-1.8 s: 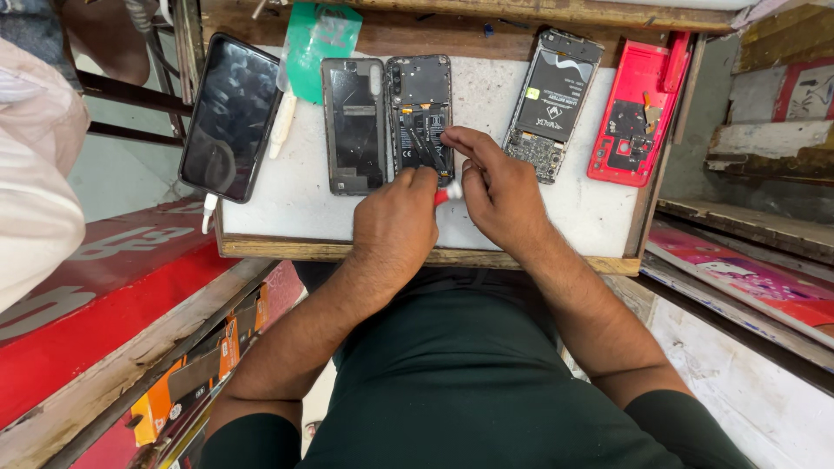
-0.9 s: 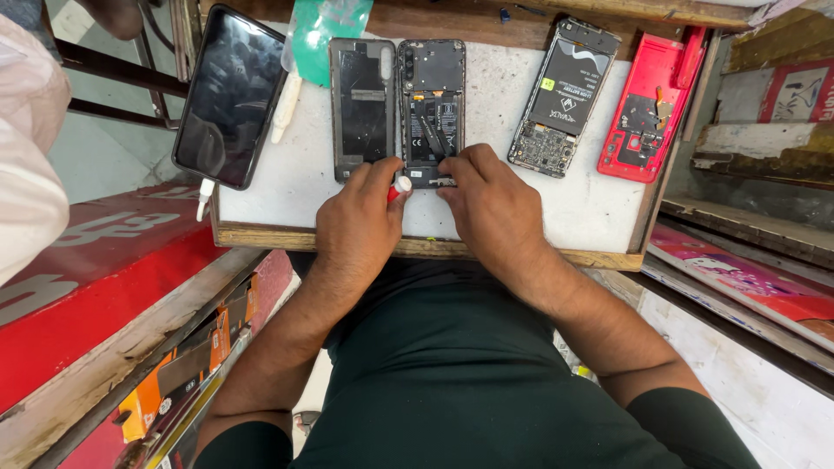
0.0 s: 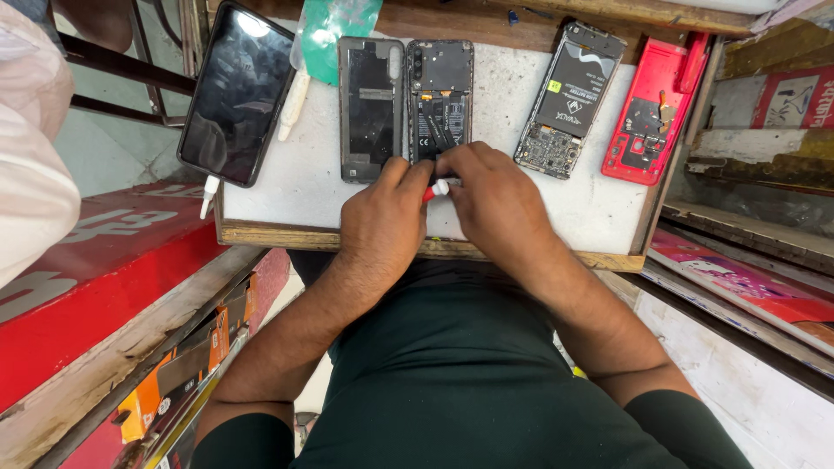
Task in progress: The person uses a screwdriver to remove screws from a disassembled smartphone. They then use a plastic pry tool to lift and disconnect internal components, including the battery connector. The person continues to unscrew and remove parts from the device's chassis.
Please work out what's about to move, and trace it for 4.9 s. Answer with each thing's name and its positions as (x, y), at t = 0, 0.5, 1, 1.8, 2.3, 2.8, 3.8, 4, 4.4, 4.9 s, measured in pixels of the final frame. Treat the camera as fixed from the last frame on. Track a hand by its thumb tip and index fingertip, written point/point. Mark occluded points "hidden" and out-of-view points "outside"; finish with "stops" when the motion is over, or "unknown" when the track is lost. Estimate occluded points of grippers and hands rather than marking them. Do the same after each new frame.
red and cream screwdriver: (430, 193) (440, 190) (331, 153) (318, 159) stops
small flat silvery pry tool: hidden hidden hidden hidden hidden hidden hidden hidden (243, 43) (347, 114)
left hand: (418, 204)/(425, 163) (421, 208)/(427, 177) (342, 163)/(320, 114) (436, 190)/(440, 169) (427, 192)/(436, 165) (431, 183)/(435, 164) outside outside outside (401, 173)/(414, 156)
right hand: (455, 190)/(446, 168) (454, 197)/(445, 166) (474, 201)/(480, 178) (464, 196)/(467, 162) (462, 190)/(465, 168) (463, 188)/(465, 165) (452, 194)/(455, 169) (445, 196)/(446, 169) (434, 195)/(436, 168) (437, 192)/(437, 167)

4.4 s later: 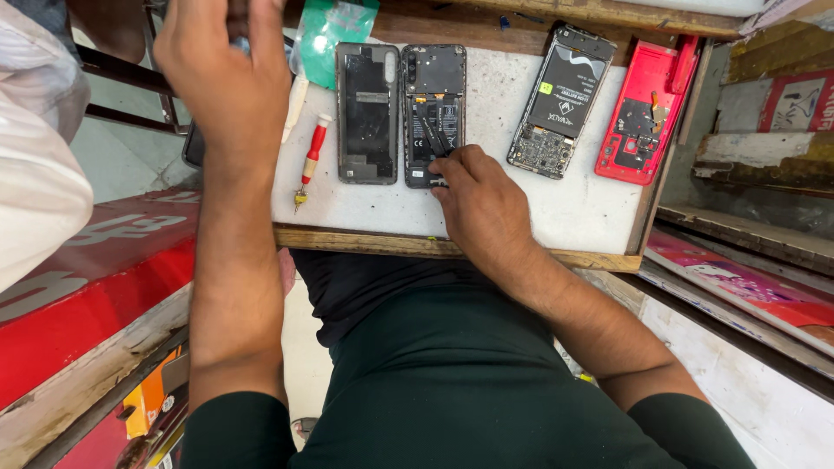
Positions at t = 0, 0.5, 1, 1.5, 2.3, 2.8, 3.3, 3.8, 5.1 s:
black smartphone with open back: (434, 116) (434, 116) (434, 116) (434, 116) (434, 116) (434, 116) (434, 116) (434, 116) (439, 139)
small flat silvery pry tool: (241, 46) (346, 114) (415, 159) (416, 154) (403, 154) (410, 188) (415, 185) (421, 180) (345, 176)
left hand: outside (402, 172)/(414, 154) (400, 158)/(411, 152) (408, 153)/(403, 153) (395, 155)/(395, 146) (398, 195)/(404, 180) (400, 191)/(410, 174) (408, 184)/(417, 174) (341, 184)/(339, 174)
right hand: (435, 193)/(437, 166) (438, 190)/(438, 165) (438, 193)/(438, 165) (437, 191)/(437, 162) (437, 196)/(440, 179) (459, 192)/(454, 161) (455, 193)/(448, 168) (457, 189)/(450, 165) (445, 152)/(451, 114)

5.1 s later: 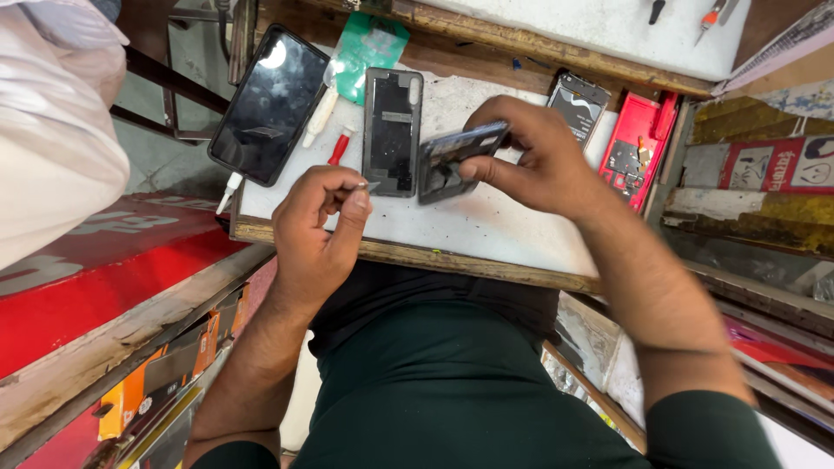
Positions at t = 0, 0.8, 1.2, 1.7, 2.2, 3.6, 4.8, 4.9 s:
small flat silvery pry tool: (369, 186) (419, 118) (420, 118) (421, 118) (426, 124) (436, 123) (438, 117) (441, 117)
small black speaker cover with metal strip: hidden (466, 115) (465, 117) (467, 123) (470, 121) (484, 124) stops
left hand: (364, 193)/(363, 184) (423, 124)/(420, 107) (429, 128)/(424, 108) (421, 124)/(426, 113) (424, 130)/(425, 117) (436, 129)/(437, 114) (437, 127)/(440, 118) (440, 128)/(442, 119)
right hand: (462, 174)/(470, 142) (459, 143)/(465, 114) (456, 148)/(464, 109) (458, 150)/(463, 115) (461, 150)/(475, 107) (477, 140)/(486, 107) stops

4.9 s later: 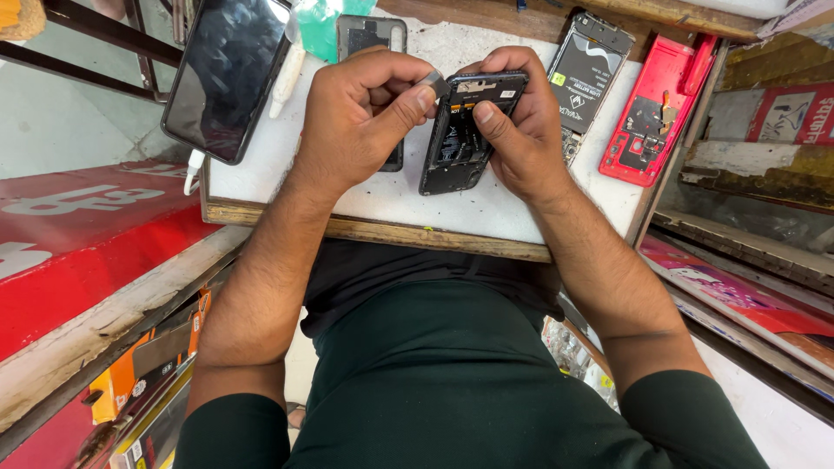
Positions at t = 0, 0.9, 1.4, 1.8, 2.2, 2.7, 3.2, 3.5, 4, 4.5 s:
black smartphone with open back: (467, 133) (458, 133) (458, 134) (456, 140) (459, 145) (469, 144) (470, 139) (474, 142) (475, 149) (471, 153)
small flat silvery pry tool: (433, 82) (446, 74) (454, 70) (424, 75) (438, 88) (459, 80) (433, 79) (444, 86) (466, 91) (457, 89)
small black speaker cover with metal strip: (486, 89) (470, 93) (473, 93) (463, 104) (467, 108) (487, 97) (486, 92) (495, 93) (501, 106) (493, 109)
left hand: (431, 96)/(434, 84) (418, 86)/(435, 67) (414, 89)/(433, 70) (423, 83)/(424, 71) (434, 95)/(425, 91) (454, 89)/(453, 78) (435, 85)/(447, 67) (442, 96)/(457, 72) (460, 102)/(474, 79) (455, 100)/(466, 77)
right hand: (480, 106)/(488, 67) (465, 112)/(472, 73) (462, 115)/(468, 77) (461, 123)/(463, 84) (468, 125)/(477, 87) (486, 113)/(504, 70) (475, 123)/(501, 77) (470, 123)/(498, 78) (466, 122)/(495, 81) (462, 127)/(488, 88)

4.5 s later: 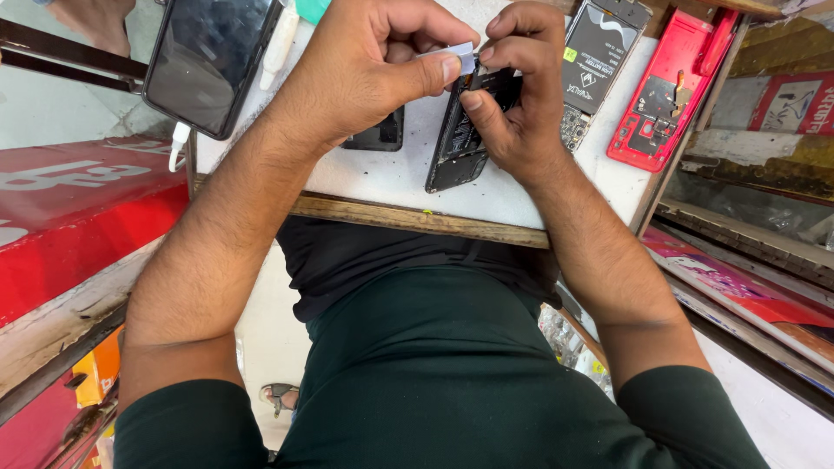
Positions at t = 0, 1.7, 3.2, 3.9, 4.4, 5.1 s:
black smartphone with open back: (469, 128) (469, 124) (461, 120) (462, 106) (464, 104) (462, 117)
small black speaker cover with metal strip: (495, 79) (498, 67) (483, 67) (506, 59) (554, 38) (568, 23)
left hand: (455, 67)/(467, 43) (378, 3)/outside (461, 83)/(461, 38) (470, 91)/(464, 16) (456, 88)/(444, 17) (456, 110)/(442, 32)
right hand: (461, 99)/(490, 57) (474, 102)/(496, 61) (458, 85)/(468, 42) (489, 70)/(503, 49) (561, 50)/(549, 28) (596, 7)/outside

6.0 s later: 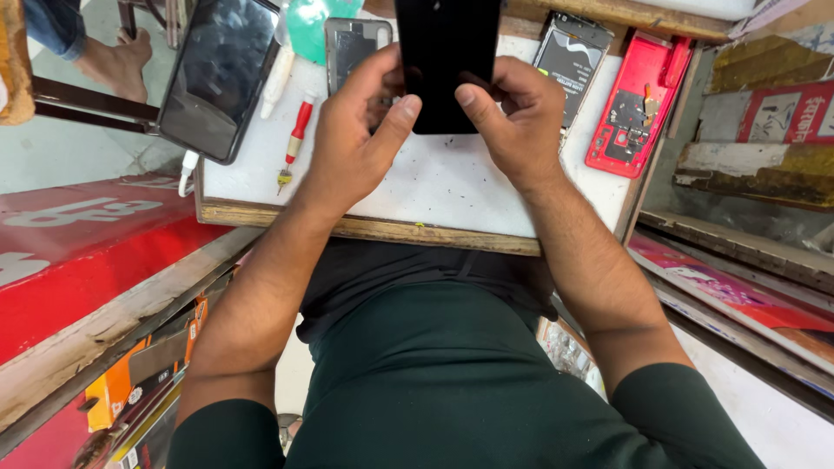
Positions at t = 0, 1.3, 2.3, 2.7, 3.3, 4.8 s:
black smartphone with open back: (447, 55) (440, 62) (434, 64) (439, 63) (463, 81) (488, 102)
left hand: (413, 100)/(412, 48) (414, 91)/(415, 33) (402, 79)/(407, 41) (409, 87)/(405, 45) (429, 118)/(429, 75) outside
right hand: (456, 88)/(461, 77) (471, 105)/(485, 28) (455, 95)/(475, 26) (454, 102)/(484, 24) (529, 55)/(496, 16) (569, 62)/(457, 48)

